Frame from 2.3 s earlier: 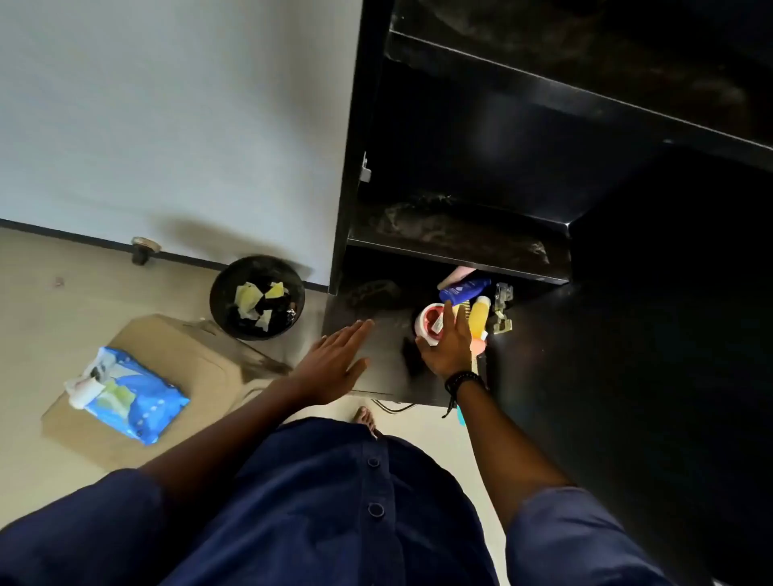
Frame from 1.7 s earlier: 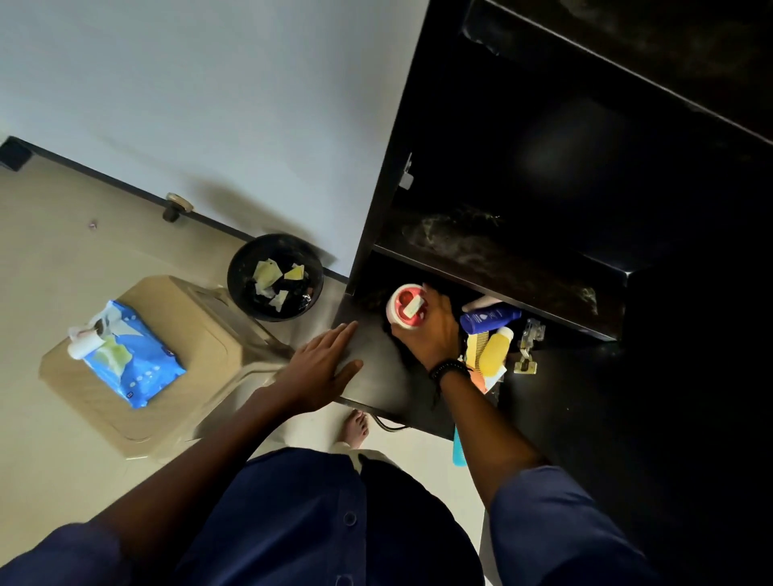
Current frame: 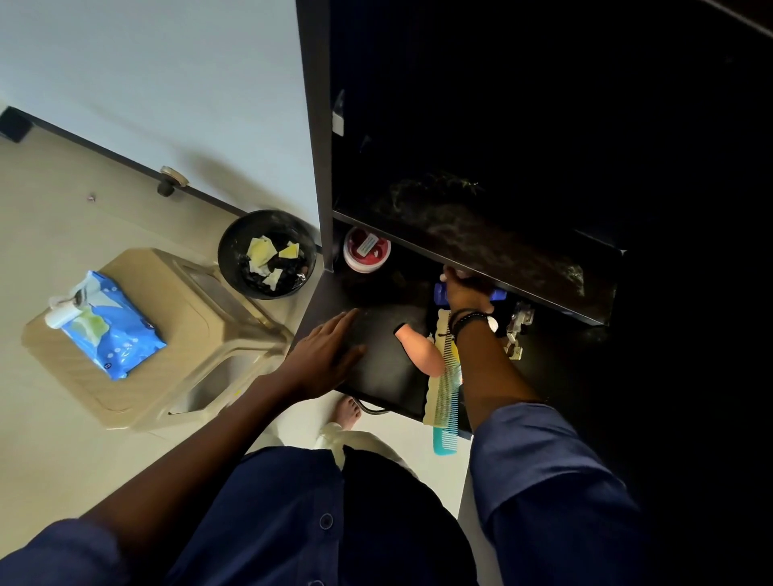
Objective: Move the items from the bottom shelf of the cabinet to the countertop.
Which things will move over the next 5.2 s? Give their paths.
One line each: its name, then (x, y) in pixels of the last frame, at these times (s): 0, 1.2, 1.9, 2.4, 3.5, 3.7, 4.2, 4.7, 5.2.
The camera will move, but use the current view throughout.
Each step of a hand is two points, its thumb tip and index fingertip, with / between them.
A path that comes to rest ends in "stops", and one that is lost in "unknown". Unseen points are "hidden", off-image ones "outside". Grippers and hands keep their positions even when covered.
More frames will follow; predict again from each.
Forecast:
dark blue lotion bottle: (470, 294) (412, 281) (405, 259) stops
pale pink bottle: (454, 275) (350, 254) (335, 261) (339, 262) (344, 276) stops
peach bottle with black cap: (419, 349) (419, 349) (419, 349) (419, 349) (378, 342) (378, 335) (312, 328) (323, 328) (323, 328)
cream comb: (438, 375) (438, 375) (438, 375) (438, 375) (438, 375) (438, 375) (438, 375) (438, 375) (421, 366)
left hand: (365, 347)/(357, 305) (351, 277)/(356, 258) (344, 285)/(349, 260) (346, 292)/(349, 269) (327, 312)/(339, 283) (319, 319)/(328, 291) (296, 332)/(302, 315) (303, 336)/(305, 318) (342, 350)/(345, 341)
right hand: (441, 268)/(468, 289) (391, 285)/(433, 287) (398, 269)/(414, 268) (390, 262)/(409, 262) (388, 348)/(416, 326) (390, 342)/(415, 326) (312, 325)/(341, 319) (358, 324)/(376, 328) (422, 381)/(447, 378)

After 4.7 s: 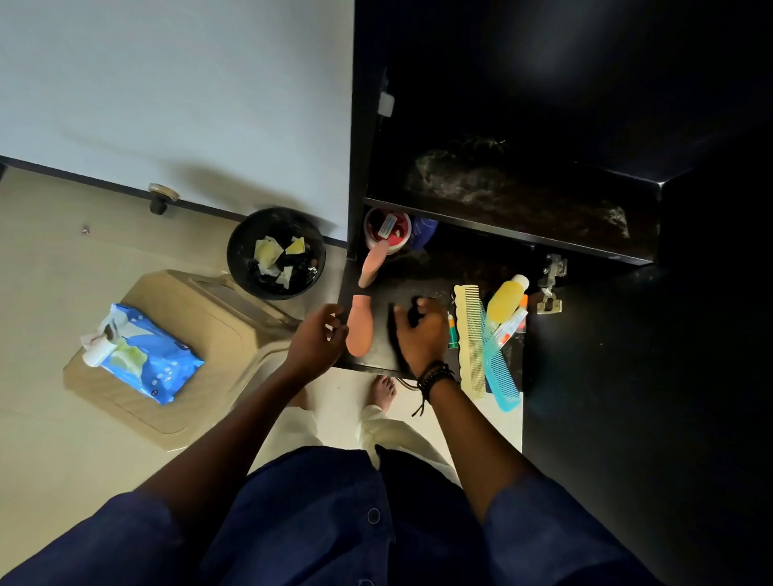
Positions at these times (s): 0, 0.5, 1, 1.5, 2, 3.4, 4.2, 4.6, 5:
cream comb: (469, 341) (470, 333) (478, 324) (413, 323) (397, 333) hidden (410, 324) stops
teal comb: (496, 362) (496, 362) (496, 362) (502, 348) (487, 337) (403, 300) (395, 316) stops
yellow bottle with white cap: (506, 300) (506, 300) (506, 300) (506, 300) (506, 300) (509, 292) (439, 268) (419, 251) (421, 253)
left hand: (343, 328)/(341, 311) (385, 335)/(385, 325) (410, 347)/(410, 341) (406, 341)/(406, 340) (388, 346)/(387, 336) (415, 333)/(417, 307) (402, 332)/(403, 308) (392, 335)/(391, 313) (390, 336)/(390, 313)
right hand: (395, 307)/(412, 307) (466, 351)/(489, 342) (474, 343)/(488, 338) (478, 359)/(494, 344) (481, 361)/(487, 357) (487, 302)/(531, 301) (447, 271)/(450, 261) (426, 251)/(432, 240) (434, 258)/(453, 251)

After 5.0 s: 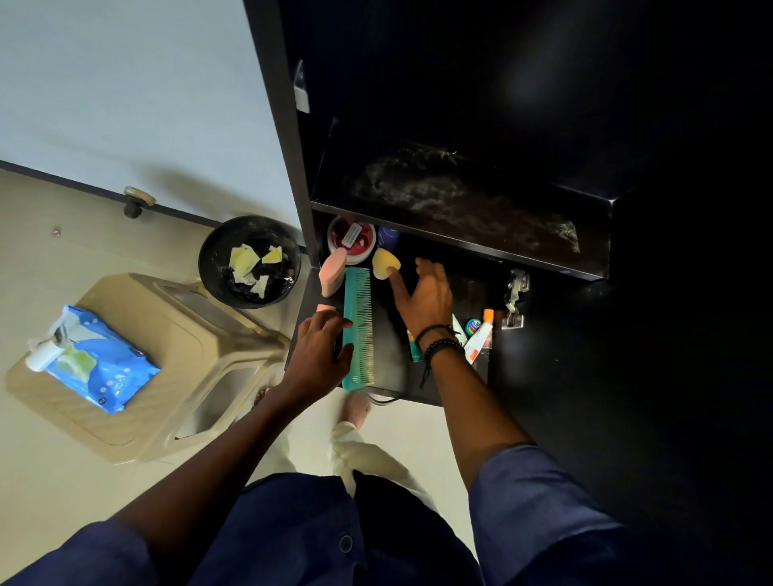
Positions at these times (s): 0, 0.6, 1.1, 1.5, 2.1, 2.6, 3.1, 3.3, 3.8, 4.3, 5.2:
white and brown ointment tube: (477, 343) (479, 338) (442, 321) (436, 320) (359, 319) (338, 314) stops
small white tube with teal cap: (459, 331) (459, 331) (453, 324) (445, 324) (362, 345) (372, 321) stops
green and orange keychain: (414, 348) (414, 348) (414, 348) (414, 348) (414, 348) (411, 323) (386, 320) (364, 294) stops
small round blue-green tin: (473, 327) (473, 327) (473, 327) (473, 327) (473, 327) (473, 327) (473, 327) (473, 327) (473, 327) (463, 317) (355, 349)
left hand: (348, 347)/(350, 323) (363, 363)/(366, 337) (353, 365)/(352, 337) (342, 361)/(342, 336) (331, 358)/(325, 331) (335, 353)/(331, 324) (337, 355)/(337, 325) (333, 356)/(332, 328) (337, 357)/(337, 330) (355, 363)/(353, 335) (331, 363)/(336, 337)
right hand: (394, 269)/(416, 262) (462, 349)/(490, 332) (450, 332)/(459, 320) (441, 329)/(455, 321) (353, 325)/(359, 330) (398, 322)/(415, 315) (379, 323)/(385, 324) (360, 303)/(368, 301) (376, 337)/(371, 321) (454, 326)/(473, 302) (348, 357)/(354, 336)

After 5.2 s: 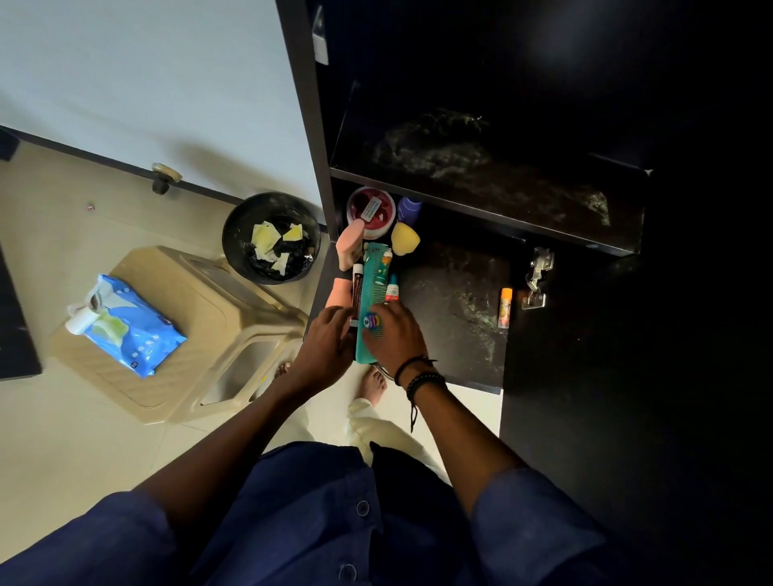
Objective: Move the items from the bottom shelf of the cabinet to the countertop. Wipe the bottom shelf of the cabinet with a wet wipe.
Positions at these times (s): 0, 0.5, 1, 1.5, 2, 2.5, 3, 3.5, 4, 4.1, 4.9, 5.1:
orange lip balm stick: (505, 308) (506, 298) (454, 296) (366, 268) stops
pale yellow wet wipe: (110, 327) (110, 327) (110, 327) (110, 327) (110, 327) (110, 327) (110, 327) (68, 328) (58, 325) (68, 322) (307, 285) (330, 294)
left hand: (348, 335)/(354, 310) (352, 336)/(356, 309) (357, 338)/(356, 309) (339, 335)/(329, 300) (306, 335)/(296, 303) (143, 373)/(118, 348) (69, 391)/(53, 368) (57, 401)/(52, 384) (15, 333)/(56, 325) (21, 327)/(57, 317) (276, 281)/(273, 267) (310, 282)/(305, 266)
right hand: (365, 330)/(371, 310) (466, 314)/(493, 300) (446, 301)/(453, 306) (359, 273)/(372, 276) (348, 293)/(357, 297) (168, 329)/(178, 310) (104, 347)/(92, 338) (65, 337)/(65, 329) (51, 324)/(41, 312) (69, 316)/(56, 303) (281, 324)/(315, 262) (316, 319)/(345, 253)

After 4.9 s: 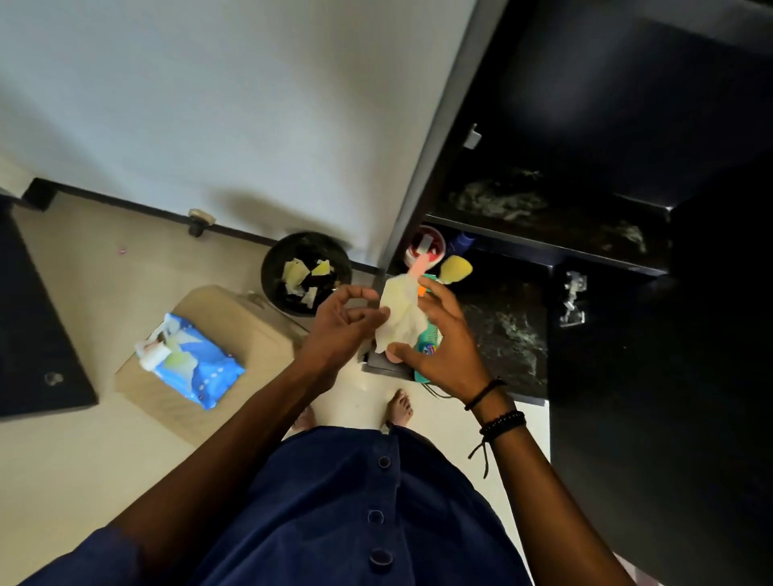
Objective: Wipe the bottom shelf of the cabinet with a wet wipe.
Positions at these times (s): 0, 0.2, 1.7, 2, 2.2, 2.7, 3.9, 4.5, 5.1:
pale yellow wet wipe: (400, 312) (421, 318) (498, 261) (479, 331) (510, 360) (497, 367) (528, 366) (518, 291) (485, 266)
left hand: (385, 308)/(378, 297) (414, 308)/(407, 295) (450, 342)/(448, 320) (448, 355)/(446, 336) (449, 363)/(446, 342) (451, 377)/(449, 356) (444, 385)/(447, 366) (452, 351)/(459, 335) (445, 346)/(451, 330)
right hand: (389, 345)/(411, 291) (417, 339)/(439, 283) (480, 281)/(491, 262) (473, 367)/(473, 343) (498, 379)/(508, 364) (473, 396)/(488, 377) (495, 385)/(516, 371) (493, 305)/(509, 292) (472, 286)/(482, 268)

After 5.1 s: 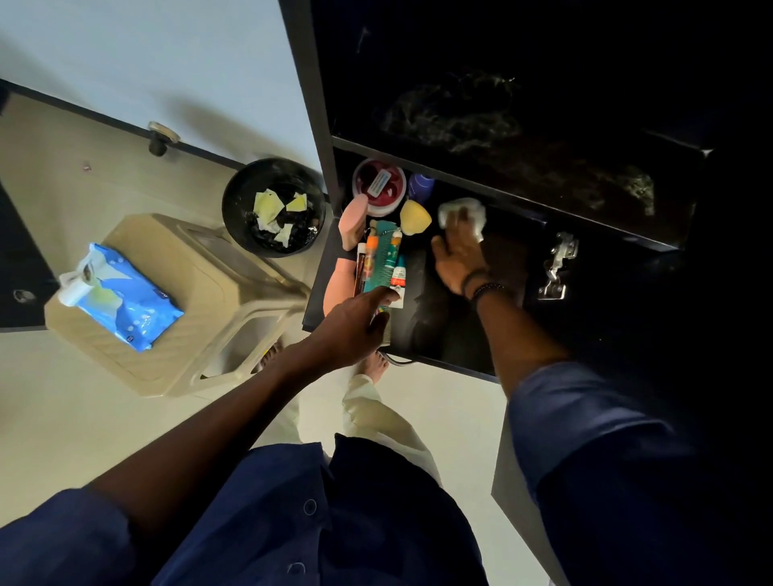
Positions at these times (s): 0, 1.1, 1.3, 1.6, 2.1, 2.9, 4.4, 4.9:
pale yellow wet wipe: (461, 216) (514, 265) (475, 273) (478, 310) (442, 282) (426, 314) (473, 280) (436, 341)
left hand: (382, 314)/(394, 294) (377, 324)/(386, 306) (372, 333)/(381, 314) (365, 340)/(375, 320) (356, 339)/(365, 321) (365, 359)/(374, 333) (336, 339)/(348, 319) (317, 353)/(327, 331)
right hand: (439, 241)/(457, 218) (475, 273)/(509, 263) (447, 304)/(467, 283) (448, 330)/(466, 307) (447, 306)/(444, 269) (405, 346)/(417, 319) (461, 303)/(473, 281) (432, 361)/(434, 343)

